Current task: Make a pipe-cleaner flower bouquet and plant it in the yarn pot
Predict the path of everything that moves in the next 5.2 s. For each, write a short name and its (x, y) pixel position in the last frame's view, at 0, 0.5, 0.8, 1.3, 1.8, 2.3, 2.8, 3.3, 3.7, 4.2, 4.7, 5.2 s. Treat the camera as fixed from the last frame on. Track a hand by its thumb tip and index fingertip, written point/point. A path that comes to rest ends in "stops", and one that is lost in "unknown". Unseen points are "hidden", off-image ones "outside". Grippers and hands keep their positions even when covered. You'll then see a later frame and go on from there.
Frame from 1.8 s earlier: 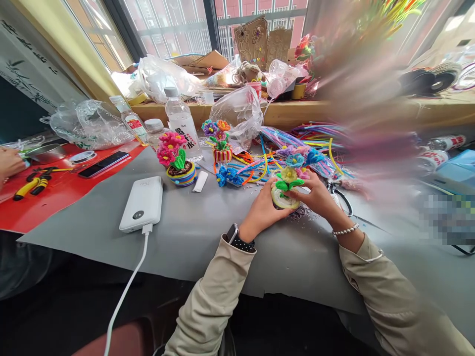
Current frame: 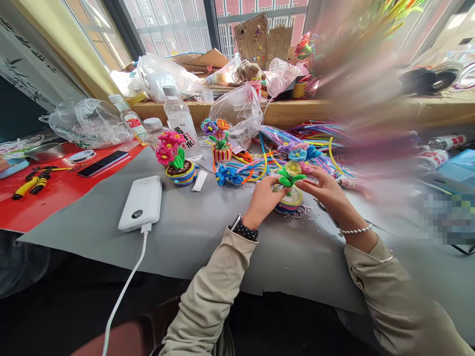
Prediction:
left hand: (289, 190)/(288, 184) (289, 190)/(288, 185) (290, 189)/(289, 186) (291, 188)/(290, 187) (289, 188)/(291, 187) (291, 191)/(290, 189) (290, 189)/(291, 189) (293, 187)/(291, 188) (291, 187)/(290, 186) (291, 187)/(287, 187) (286, 188)/(286, 185) (284, 192)/(282, 193)
right hand: (297, 183)/(294, 173) (298, 176)/(293, 173) (294, 174)/(291, 171) (293, 176)/(292, 174) (293, 175)/(297, 179) (294, 176)/(293, 175) (293, 178)/(293, 177) (293, 178)/(291, 174) (292, 179)/(294, 179) (293, 182)/(295, 170) (287, 188)/(283, 180) (282, 189)/(288, 194)

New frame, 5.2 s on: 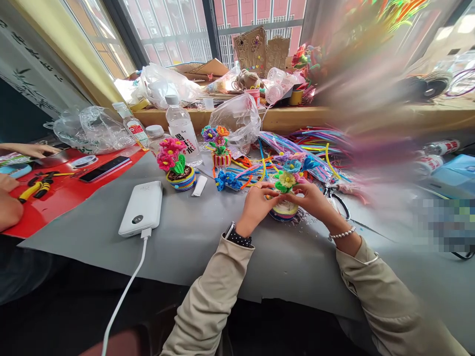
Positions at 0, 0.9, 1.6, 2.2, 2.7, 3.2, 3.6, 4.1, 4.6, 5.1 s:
striped yarn pot with white filling: (284, 209) (280, 203) (280, 204) (279, 203) (279, 202) (280, 203) (277, 198) (276, 197) (276, 200) (277, 201)
left hand: (282, 198)/(280, 198) (294, 217)/(280, 190) (294, 218)/(279, 190) (293, 216)/(278, 190) (292, 216)/(277, 190) (292, 215)/(277, 189) (290, 208)/(269, 184) (287, 208)/(268, 182) (289, 210)/(268, 181) (291, 212)/(270, 182)
right hand: (280, 195)/(286, 199) (282, 200)/(281, 194) (281, 200)/(282, 192) (282, 195)/(286, 191) (281, 195)/(282, 194) (280, 196)/(280, 192) (284, 191)/(282, 188) (282, 189)/(281, 183) (281, 191)/(280, 188) (281, 192)/(279, 191)

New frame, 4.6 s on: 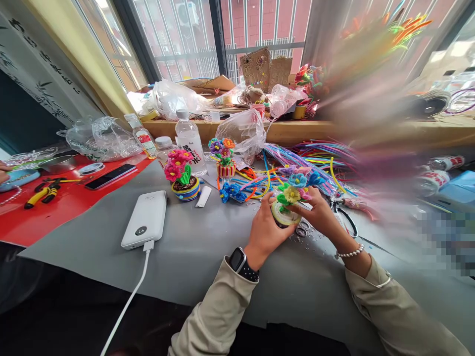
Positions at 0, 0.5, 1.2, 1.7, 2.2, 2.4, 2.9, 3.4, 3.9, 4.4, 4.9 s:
multicolored pipe-cleaner flower bouquet: (295, 186) (295, 188) (282, 163) (283, 169) (283, 165) (283, 166) (281, 166) (279, 166) stops
striped yarn pot with white filling: (285, 215) (285, 216) (279, 201) (287, 205) (287, 205) (288, 206) (287, 207) (286, 207) stops
left hand: (296, 224)/(275, 193) (298, 226)/(276, 195) (284, 213)/(268, 179) (292, 206)/(290, 188) (291, 190)/(289, 188) (290, 191)/(289, 188) stops
right hand: (288, 204)/(287, 200) (288, 206)/(286, 204) (292, 204)/(283, 193) (291, 215)/(286, 192) (292, 213)/(288, 191) (292, 213)/(288, 191) (291, 213)/(286, 192) (290, 214)/(285, 192) stops

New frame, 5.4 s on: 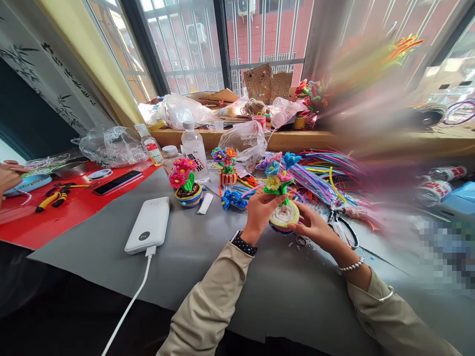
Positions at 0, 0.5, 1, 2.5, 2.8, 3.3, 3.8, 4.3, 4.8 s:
multicolored pipe-cleaner flower bouquet: (277, 174) (275, 173) (274, 173) (268, 174) (271, 171) (263, 171) (276, 177) (285, 176) (289, 177)
left hand: (287, 196)/(287, 200) (286, 196)/(285, 196) (286, 195)/(284, 195) (282, 191)/(279, 190) (289, 198)/(286, 194) (285, 194)/(280, 192) (293, 202)/(288, 202) (298, 208)/(289, 210) (300, 210)/(294, 210)

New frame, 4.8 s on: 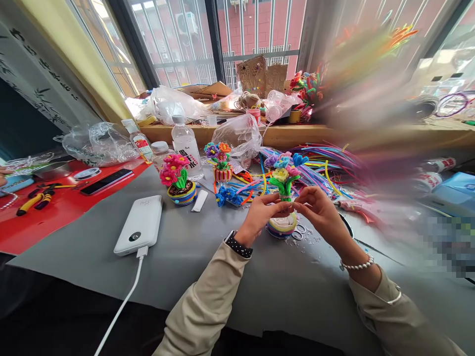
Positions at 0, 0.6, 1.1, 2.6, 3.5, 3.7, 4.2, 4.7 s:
multicolored pipe-cleaner flower bouquet: (284, 172) (281, 170) (282, 171) (326, 181) stops
left hand: (295, 205)/(290, 205) (292, 200)/(288, 202) (294, 202)/(286, 205) (300, 210)/(295, 200) (297, 208)/(296, 205) (295, 208)/(295, 208) (302, 217)/(299, 219) (303, 222)/(300, 212)
right hand: (295, 203)/(302, 198) (293, 203)/(293, 206) (291, 206)/(290, 210) (307, 195)/(308, 202) (306, 196)/(310, 206) (304, 196)/(309, 206) (305, 200)/(313, 212) (309, 199)/(313, 210)

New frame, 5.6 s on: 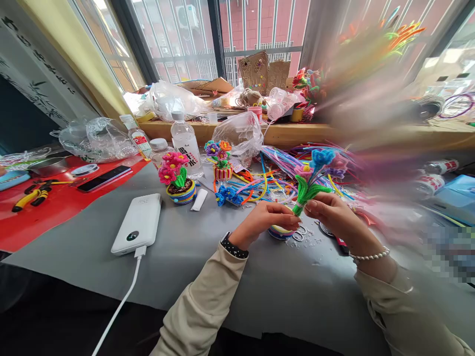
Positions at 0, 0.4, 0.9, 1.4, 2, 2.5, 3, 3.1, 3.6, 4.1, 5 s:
multicolored pipe-cleaner flower bouquet: (315, 175) (300, 172) (306, 176) (315, 176) (301, 186) (298, 192) (298, 196) (297, 194) (293, 193) (291, 195) (284, 203)
striped yarn pot with white filling: (281, 232) (281, 232) (281, 232) (281, 232) (285, 222) (285, 224) (285, 226) (284, 226) (285, 231) (285, 230) (283, 236)
left hand: (301, 221)/(299, 225) (298, 221)/(298, 225) (296, 217)/(295, 217) (287, 218)/(284, 214) (290, 234)/(284, 224) (290, 237)/(285, 228) (291, 238)/(285, 230) (290, 239)/(284, 230) (291, 240)/(285, 229) (289, 241)/(286, 230) (281, 218)/(277, 209)
right hand: (305, 203)/(316, 214) (297, 204)/(298, 207) (294, 204)/(302, 211) (298, 201)/(307, 207) (286, 207)/(289, 207) (283, 214)/(287, 214) (284, 217)/(288, 218) (283, 218)/(289, 219) (282, 217)/(288, 220) (282, 217)/(287, 223) (281, 223)/(279, 220)

